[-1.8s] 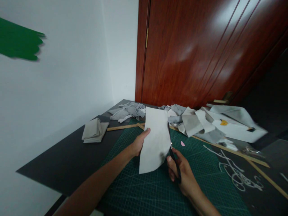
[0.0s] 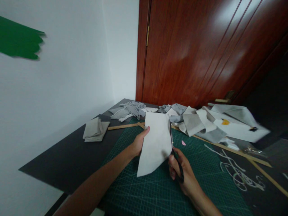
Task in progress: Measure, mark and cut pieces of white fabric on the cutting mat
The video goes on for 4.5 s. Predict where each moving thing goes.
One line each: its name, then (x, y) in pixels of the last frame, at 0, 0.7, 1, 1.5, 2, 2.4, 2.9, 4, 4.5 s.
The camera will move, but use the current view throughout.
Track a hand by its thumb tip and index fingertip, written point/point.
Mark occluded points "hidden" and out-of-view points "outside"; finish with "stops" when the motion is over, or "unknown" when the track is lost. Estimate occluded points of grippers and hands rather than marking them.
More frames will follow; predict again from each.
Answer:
rectangular white fabric piece: (156, 142) (156, 142) (156, 142) (156, 142) (152, 134) (148, 131) (149, 132) (157, 141) (171, 155)
black scissors: (174, 151) (173, 152) (173, 152) (173, 152) (189, 141) (209, 142) (203, 143) (210, 152) (210, 152)
left hand: (150, 127)/(164, 133) (151, 128)/(164, 135) (151, 128)/(164, 133) (151, 127)/(164, 133) (141, 122)/(156, 125) (134, 120)/(147, 118) (138, 123)/(147, 121) (146, 125)/(153, 125) (166, 149)/(173, 151)
right hand: (169, 154)/(168, 149) (169, 155)/(168, 149) (168, 155)/(167, 149) (168, 154)/(166, 149) (181, 145)/(187, 140) (207, 152)/(213, 146) (207, 153)/(205, 151) (176, 153)/(174, 151) (181, 144)/(180, 146)

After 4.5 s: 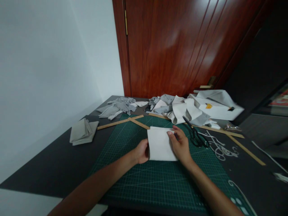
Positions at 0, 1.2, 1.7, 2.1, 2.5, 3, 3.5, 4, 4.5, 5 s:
rectangular white fabric piece: (161, 144) (153, 156) (152, 149) (149, 158) (148, 156) (149, 155) (148, 152) (151, 150) (143, 155) (139, 164)
left hand: (156, 139)/(163, 140) (148, 144)/(143, 147) (142, 149)/(137, 152) (141, 148)/(141, 150) (134, 142)/(136, 151) (138, 143)/(139, 146) (137, 142)/(138, 147) (139, 142)/(138, 148) (125, 152)/(131, 153) (128, 179)/(137, 161)
right hand: (169, 132)/(169, 134) (158, 140)/(161, 134) (158, 142)/(161, 138) (155, 146)/(158, 136) (154, 148)/(153, 143) (154, 149)/(154, 141) (156, 143)/(159, 147) (161, 142)/(160, 143) (160, 161)/(151, 164) (149, 182)/(139, 185)

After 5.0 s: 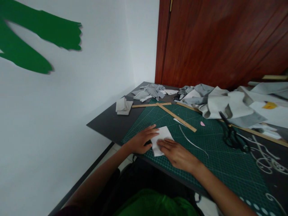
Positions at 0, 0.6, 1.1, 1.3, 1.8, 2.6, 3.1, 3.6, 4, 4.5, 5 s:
rectangular white fabric piece: (161, 138) (164, 142) (165, 143) (165, 142) (171, 134) (119, 100) (123, 102) (119, 102) (119, 102) (120, 101) (114, 105)
long irregular white fabric strip: (225, 105) (225, 105) (225, 105) (225, 105) (225, 105) (225, 105) (225, 105) (225, 105) (222, 102) (222, 106) (206, 110)
left hand: (151, 145)/(160, 134) (159, 144)/(158, 149) (166, 152)/(168, 136) (168, 150)/(168, 135) (169, 142)/(172, 136) (117, 97)/(116, 97) (123, 96)/(116, 96) (131, 102)/(124, 98) (130, 104)/(129, 101) (130, 98)/(124, 96) (126, 95)/(115, 95)
right hand: (167, 152)/(158, 152) (167, 150)/(167, 147) (169, 137)/(168, 140) (169, 137)/(169, 136) (173, 131)/(175, 132) (200, 119)/(199, 121) (219, 122)/(223, 119) (205, 118)/(206, 113) (211, 116)/(208, 113) (229, 109)/(226, 111) (208, 116)/(206, 116)

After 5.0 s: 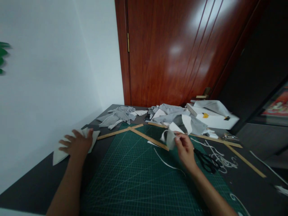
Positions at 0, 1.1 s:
long irregular white fabric strip: (173, 133) (160, 144)
left hand: (89, 128)/(72, 131) (137, 132)/(149, 137)
right hand: (177, 138)/(175, 137) (169, 156)/(171, 157)

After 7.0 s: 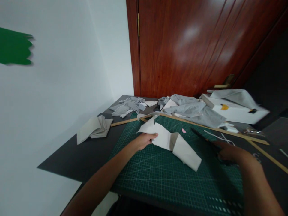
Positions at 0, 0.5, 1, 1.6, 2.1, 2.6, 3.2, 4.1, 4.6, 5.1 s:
black scissors: hidden hidden (197, 136) (178, 139) (166, 150) (158, 156) (162, 153) (172, 144) (160, 156) (158, 154)
long irregular white fabric strip: (169, 140) (170, 140) (169, 140) (159, 132) (150, 129) (150, 130) (152, 126) (162, 128) stops
left hand: (159, 135)/(158, 132) (161, 139)/(161, 134) (162, 138)/(160, 133) (156, 142)/(156, 129) (141, 120)/(140, 117) (130, 112)/(138, 116) (128, 117)/(133, 114) (145, 120)/(148, 118) (145, 119)/(149, 119) (147, 122)/(146, 123)

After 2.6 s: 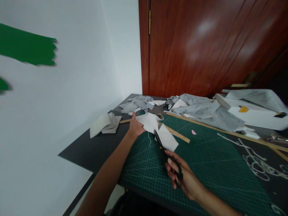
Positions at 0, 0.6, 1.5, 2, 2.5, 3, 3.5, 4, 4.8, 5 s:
black scissors: (166, 155) (170, 152) (181, 145) (168, 155) (165, 154) (168, 152) (169, 150) stops
long irregular white fabric strip: (157, 129) (160, 125) (170, 128) (169, 127) (170, 128) (172, 128) stops
left hand: (138, 110)/(146, 114) (136, 115)/(141, 112) (152, 119)/(156, 117) (153, 118)/(156, 118) (155, 120)/(153, 122) (160, 123)/(158, 124) stops
right hand: (168, 158)/(164, 152) (174, 154)/(171, 153) (184, 154)/(178, 143) (172, 161)/(164, 157) (171, 158)/(166, 161) (172, 158)/(165, 153) (170, 156)/(165, 148) (168, 157)/(165, 147) stops

